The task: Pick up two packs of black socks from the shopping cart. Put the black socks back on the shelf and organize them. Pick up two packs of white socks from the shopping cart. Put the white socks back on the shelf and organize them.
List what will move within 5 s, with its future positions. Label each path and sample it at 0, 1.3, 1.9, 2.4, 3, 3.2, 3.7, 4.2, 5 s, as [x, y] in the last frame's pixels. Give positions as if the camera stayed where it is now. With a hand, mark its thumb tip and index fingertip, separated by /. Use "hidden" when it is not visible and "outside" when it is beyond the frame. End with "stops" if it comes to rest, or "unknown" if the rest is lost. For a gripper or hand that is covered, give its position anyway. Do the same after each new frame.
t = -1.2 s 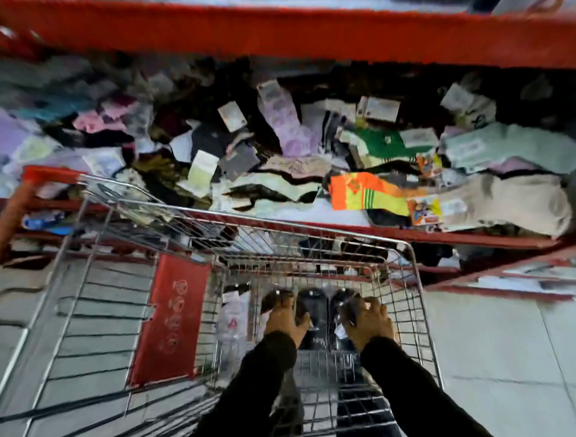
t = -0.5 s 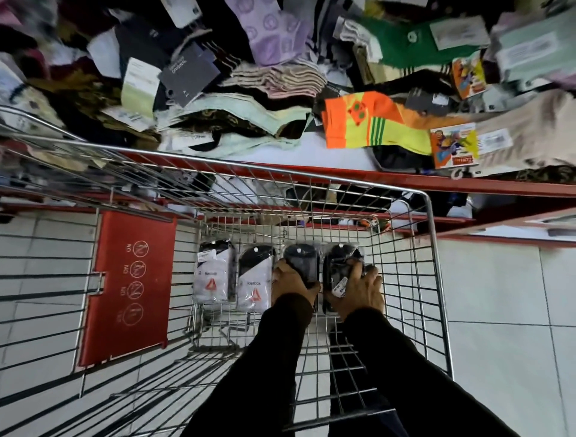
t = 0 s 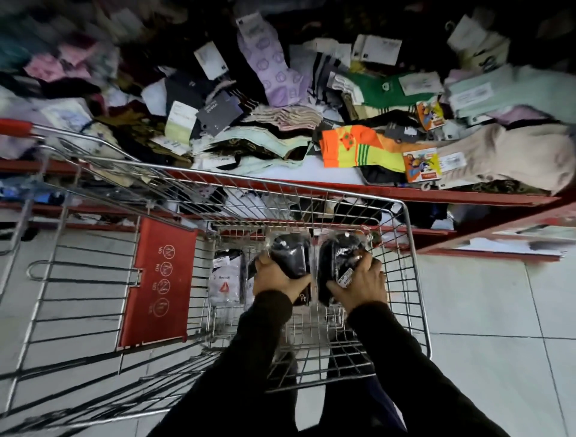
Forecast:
black Adidas sock pack: [291, 263] outside outside stops
black sock pack with price sticker: [340, 266] outside outside stops
white Reebok sock pack with price sticker: [226, 278] hidden hidden hidden [228, 271] [230, 271] [223, 251] [153, 111] outside
white Reebok sock pack: [251, 284] [251, 284] [251, 284] [251, 284] [261, 275] [264, 274] [282, 255] [279, 110] outside
left hand: [313, 276]/[272, 258] outside outside [222, 236]/[221, 219] [234, 281]/[221, 269] [242, 282]/[219, 267] [240, 263]/[198, 242] [197, 155]/[85, 90] outside
right hand: [327, 280]/[371, 253] outside outside [279, 234]/[302, 208] [244, 284]/[279, 265] [249, 289]/[282, 266] [261, 272]/[326, 231] [255, 166]/[338, 60] outside

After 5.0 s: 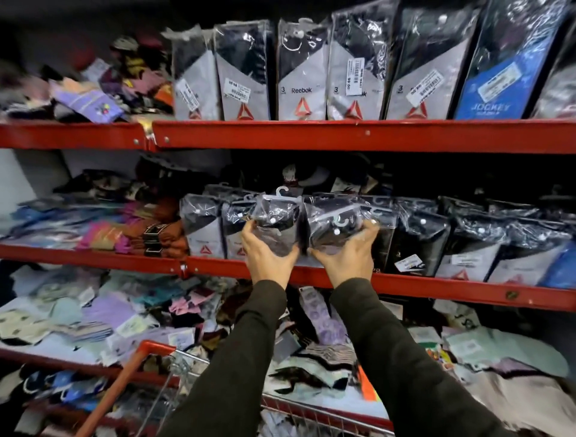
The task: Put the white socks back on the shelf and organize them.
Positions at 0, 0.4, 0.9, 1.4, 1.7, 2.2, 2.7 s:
white Reebok sock pack with price sticker: [275, 225] [283, 234] [289, 233] [286, 228] [285, 229] [286, 235] [286, 235]
white Reebok sock pack: [333, 227] [324, 237] [316, 237] [317, 237] [323, 238] [323, 233] [323, 233]
left hand: [297, 246]/[254, 224] [298, 252]/[260, 230] [297, 250]/[286, 197] [287, 248]/[297, 201] [298, 249]/[296, 190] [376, 248]/[387, 196] [378, 244]/[381, 203]
right hand: [308, 249]/[353, 222] [312, 253]/[348, 228] [327, 239]/[334, 191] [330, 240]/[317, 202] [330, 239]/[333, 191] [411, 251]/[418, 200] [424, 244]/[412, 204]

